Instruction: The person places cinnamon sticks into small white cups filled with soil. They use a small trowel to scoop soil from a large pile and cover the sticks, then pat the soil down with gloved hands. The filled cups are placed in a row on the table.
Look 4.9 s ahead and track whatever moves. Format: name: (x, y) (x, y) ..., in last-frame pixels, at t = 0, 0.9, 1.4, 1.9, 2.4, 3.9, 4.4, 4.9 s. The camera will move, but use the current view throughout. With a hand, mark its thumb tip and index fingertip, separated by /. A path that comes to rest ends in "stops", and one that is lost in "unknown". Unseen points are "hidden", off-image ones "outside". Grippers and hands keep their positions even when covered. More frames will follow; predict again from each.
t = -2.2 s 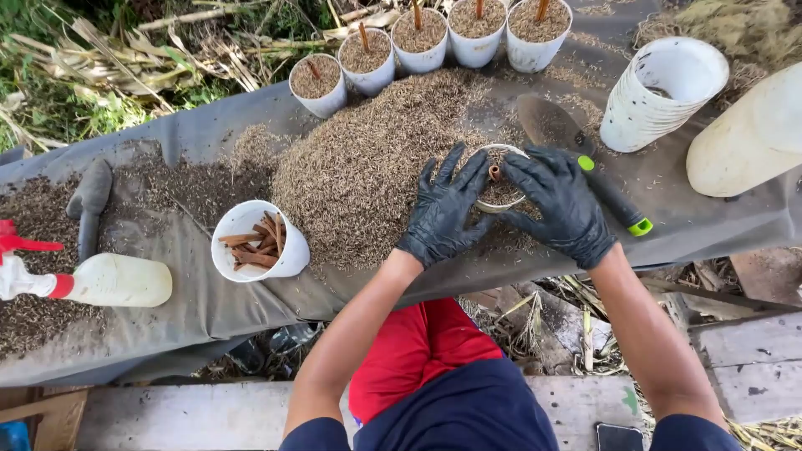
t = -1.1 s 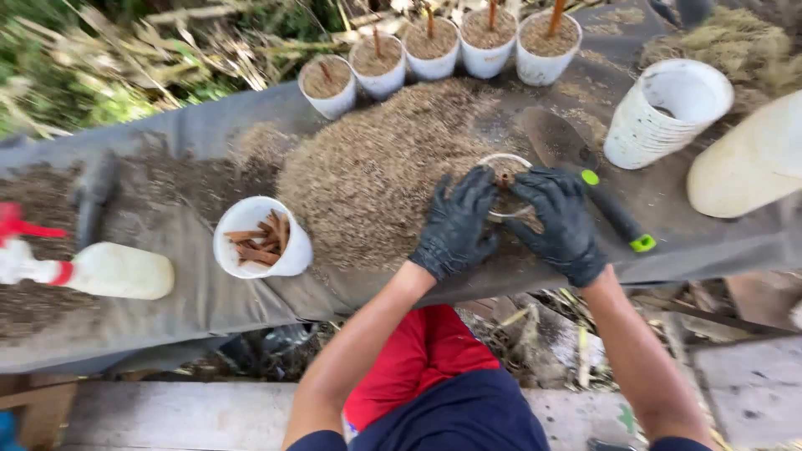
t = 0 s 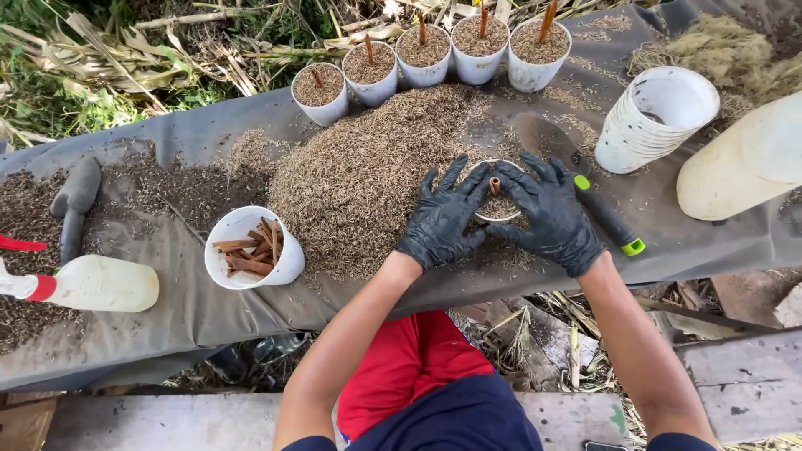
left hand: (494, 233)/(495, 177) (484, 235)/(498, 202) (483, 237)/(491, 193) (493, 239)/(499, 178) (495, 232)/(493, 179) (494, 229)/(484, 209) (493, 225)/(482, 189) (481, 235)/(479, 190)
right hand: (487, 233)/(495, 176) (506, 227)/(509, 209) (493, 233)/(505, 196) (494, 232)/(496, 180) (500, 226)/(513, 184) (494, 232)/(501, 209) (488, 230)/(485, 174) (500, 235)/(508, 185)

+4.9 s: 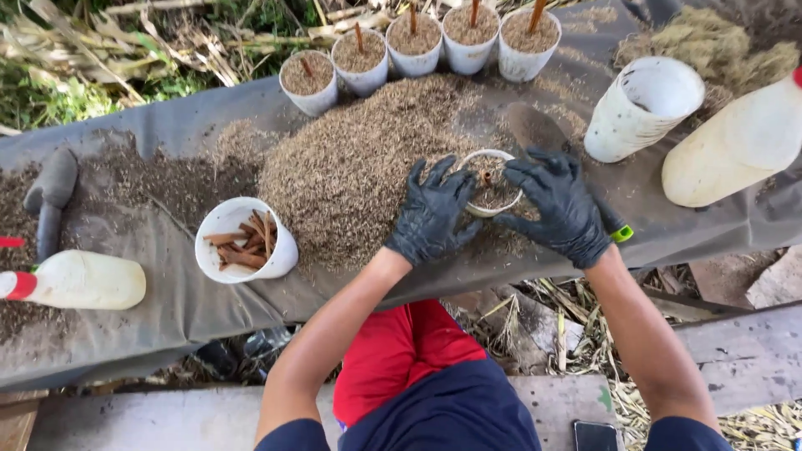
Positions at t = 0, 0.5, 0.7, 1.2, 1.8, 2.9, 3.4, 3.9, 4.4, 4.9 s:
left hand: (477, 224)/(474, 179) (474, 224)/(473, 195) (476, 225)/(474, 193) (486, 233)/(487, 201) (478, 228)/(477, 193) (492, 217)/(490, 163) (486, 204)/(479, 165) (482, 229)/(485, 190) (479, 237)/(483, 193) (482, 215)/(480, 205)
right hand: (496, 224)/(504, 174) (499, 214)/(508, 190) (497, 212)/(509, 197) (490, 219)/(489, 196) (495, 215)/(500, 199) (485, 220)/(485, 162) (488, 224)/(494, 169) (491, 225)/(493, 190) (492, 216)/(497, 195) (491, 214)/(502, 202)

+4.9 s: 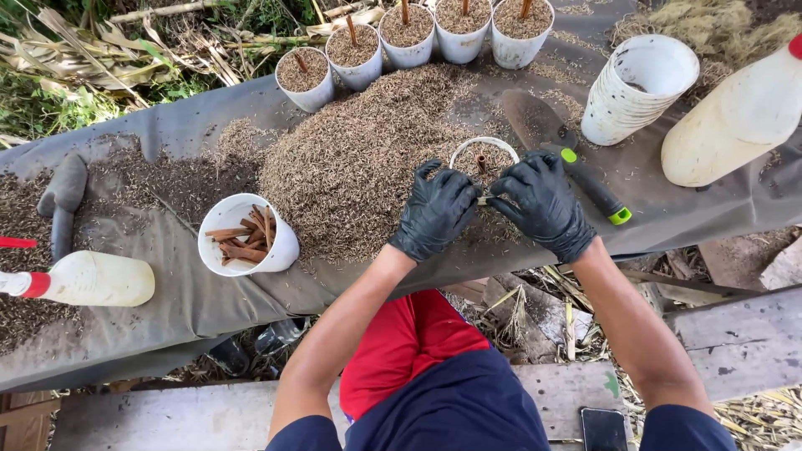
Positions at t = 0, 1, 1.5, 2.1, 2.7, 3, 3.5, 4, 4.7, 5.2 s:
white cup of soil with a cinnamon stick: (484, 169) (484, 169) (484, 169) (484, 169) (482, 173) (473, 191) (444, 217) (473, 161) (481, 166) (484, 163)
dark trowel with green-accented handle: (568, 155) (568, 155) (568, 155) (568, 155) (565, 157) (547, 141) (489, 158) (591, 139) (584, 141) (591, 140)
left hand: (476, 203)/(474, 193) (490, 205)/(484, 149) (488, 206)/(486, 159) (487, 207)/(483, 163) (507, 209)/(469, 139) (496, 226)/(462, 161) (470, 241)/(433, 180) (507, 176)/(451, 121) (498, 188)/(458, 125) (493, 189)/(462, 126)
right hand: (485, 202)/(495, 189) (488, 194)/(480, 149) (485, 199)/(487, 163) (487, 203)/(495, 180) (571, 187)/(580, 165) (571, 161)/(572, 150) (504, 182)/(503, 159) (613, 165)/(611, 133) (617, 163)/(615, 129) (629, 162)/(622, 125)

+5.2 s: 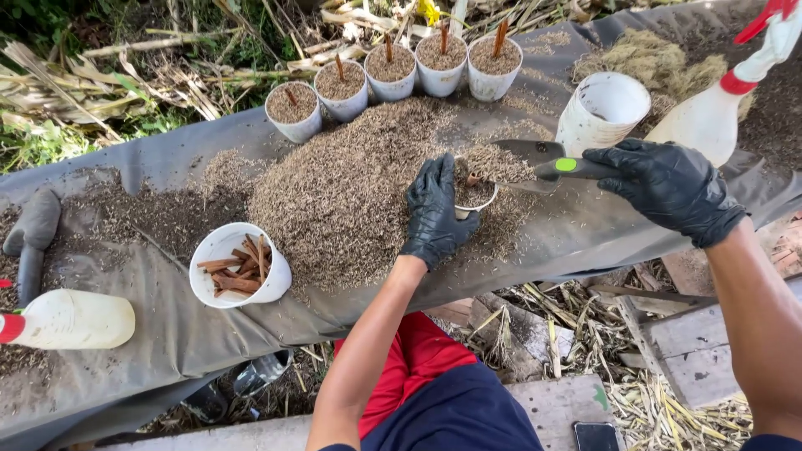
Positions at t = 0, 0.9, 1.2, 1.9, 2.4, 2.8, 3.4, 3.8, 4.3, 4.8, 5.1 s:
white cup of soil with a cinnamon stick: (469, 188) (475, 189) (473, 188) (473, 190) (476, 193) (476, 193) (473, 195) (473, 198) (471, 193) (385, 172) (395, 190)
dark trowel with green-accented handle: (565, 164) (569, 162) (573, 162) (559, 156) (564, 159) (553, 158) (552, 164) (551, 176) (572, 187) (472, 206) (504, 199)
left hand: (479, 212)/(447, 154) (488, 212)/(455, 153) (487, 213)/(454, 152) (490, 213)/(450, 155) (490, 214)/(455, 153) (491, 214)/(453, 152) (491, 216)/(458, 159) (484, 223)/(467, 170) (485, 228)/(456, 152) (411, 196)/(346, 132) (421, 216)/(361, 153)
right hand: (600, 183)/(592, 151) (603, 176)/(593, 146) (605, 176)/(599, 147) (580, 165)/(574, 145) (595, 170)/(589, 146) (583, 162)/(571, 145) (571, 169)/(566, 157) (580, 184)/(574, 165) (598, 199)/(596, 181) (496, 220)/(482, 204) (531, 210)/(516, 193)

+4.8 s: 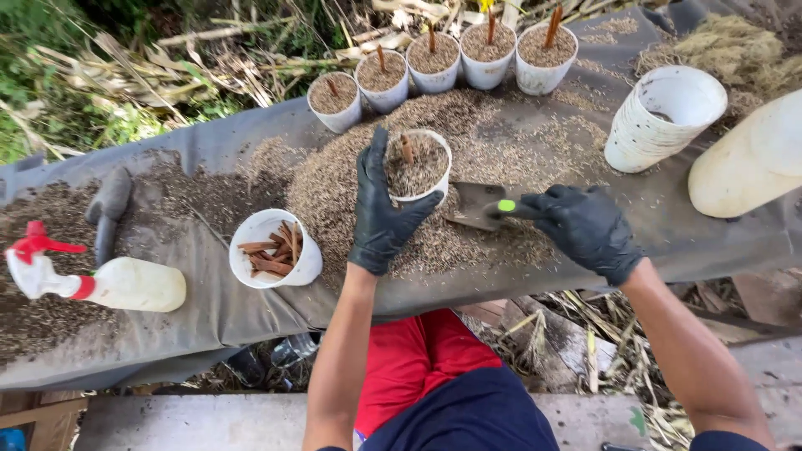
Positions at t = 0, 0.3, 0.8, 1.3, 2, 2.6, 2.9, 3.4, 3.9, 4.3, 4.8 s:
white cup of soil with a cinnamon stick: (416, 167) (427, 185) (494, 182) (493, 184) (492, 184) stops
dark trowel with green-accented handle: (506, 205) (543, 201) (620, 176) (599, 172) (602, 175) (599, 168) (576, 177) stops
left hand: (441, 192)/(379, 124) (451, 213)/(393, 146) (519, 200)/(468, 140) (515, 201)/(467, 141) (507, 208)/(470, 144) (505, 209)/(470, 149) (502, 212)/(467, 150) (499, 214)/(476, 157) (493, 217)/(477, 159) (495, 221)/(480, 163) (493, 214)/(478, 155)
right hand: (532, 222)/(519, 204) (571, 213)/(556, 195) (652, 196)/(651, 166) (634, 190)/(627, 163) (639, 190)/(615, 174) (625, 188)/(626, 166) (596, 201)/(597, 177) (552, 212)/(562, 183) (491, 213)/(493, 166) (484, 207)/(482, 163) (490, 212)/(496, 157)

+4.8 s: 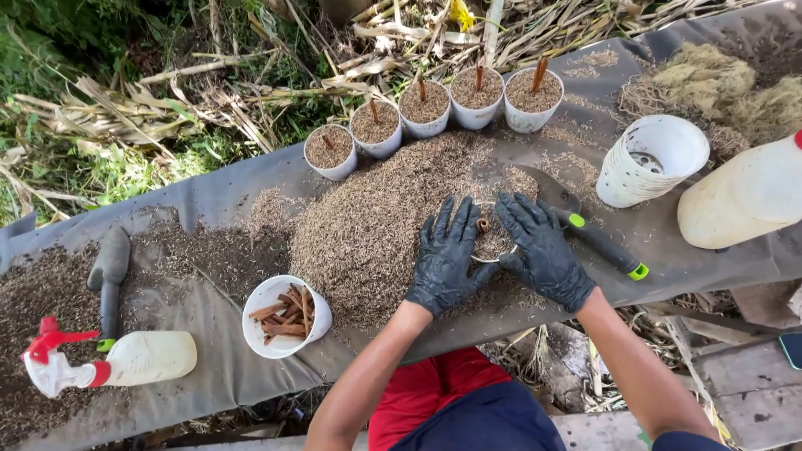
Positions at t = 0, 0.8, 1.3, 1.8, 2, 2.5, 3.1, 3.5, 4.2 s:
left hand: (497, 265)/(478, 209) (508, 264)/(479, 205) (504, 258)/(472, 199) (507, 263)/(468, 203) (501, 279)/(477, 218) (501, 300)/(481, 234) (496, 286)/(478, 220) (496, 277)/(476, 212) (503, 268)/(477, 207)
right hand: (494, 264)/(495, 207) (489, 261)/(485, 211) (487, 263)/(480, 212) (487, 270)/(498, 210) (476, 282)/(489, 225) (473, 286)/(484, 241) (477, 272)/(486, 216) (478, 263)/(482, 206) (488, 273)/(487, 214)

